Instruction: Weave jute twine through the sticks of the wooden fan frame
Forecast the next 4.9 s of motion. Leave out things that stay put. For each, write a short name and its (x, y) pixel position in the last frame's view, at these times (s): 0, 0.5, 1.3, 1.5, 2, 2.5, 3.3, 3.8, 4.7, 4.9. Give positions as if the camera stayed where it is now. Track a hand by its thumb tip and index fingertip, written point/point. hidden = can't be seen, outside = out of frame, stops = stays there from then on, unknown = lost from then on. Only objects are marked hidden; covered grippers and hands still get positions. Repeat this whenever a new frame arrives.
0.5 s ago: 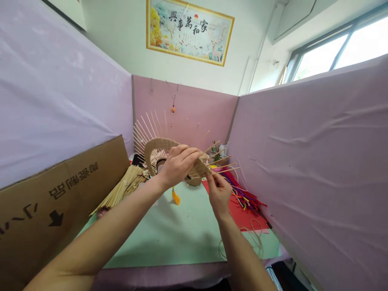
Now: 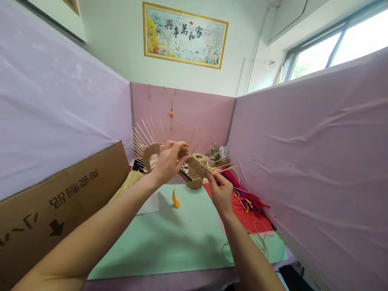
jute twine strand: (257, 234) (258, 232) (239, 229) (240, 228) (243, 221) (235, 222) (232, 225) (232, 224) (229, 227) (229, 227)
left hand: (187, 155)/(187, 145) (196, 159)/(199, 149) (198, 156)/(194, 151) (198, 156)/(194, 152) (200, 159)/(196, 155) (200, 161)/(196, 156) (201, 154)/(190, 142) (202, 155)/(190, 142) (196, 156)/(189, 133) (194, 154)/(199, 146)
right hand: (207, 174)/(204, 178) (209, 172)/(206, 175) (221, 166)/(220, 170) (229, 162)/(228, 165) (233, 153)/(234, 158) (234, 160)/(233, 164) (218, 175)/(213, 169) (211, 173)/(213, 168) (211, 161)/(210, 164) (210, 159)/(210, 163)

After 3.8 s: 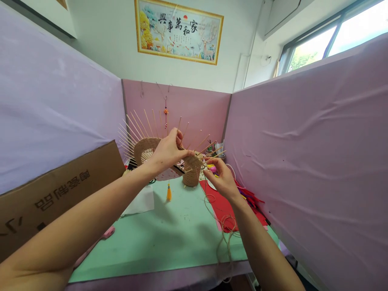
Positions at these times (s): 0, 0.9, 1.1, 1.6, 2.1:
left hand: (194, 152)/(182, 140) (188, 154)/(179, 130) (186, 152)/(191, 143) (185, 150)/(192, 137) (200, 155)/(203, 139)
right hand: (204, 170)/(205, 165) (202, 159)/(203, 162) (202, 157)/(202, 161) stops

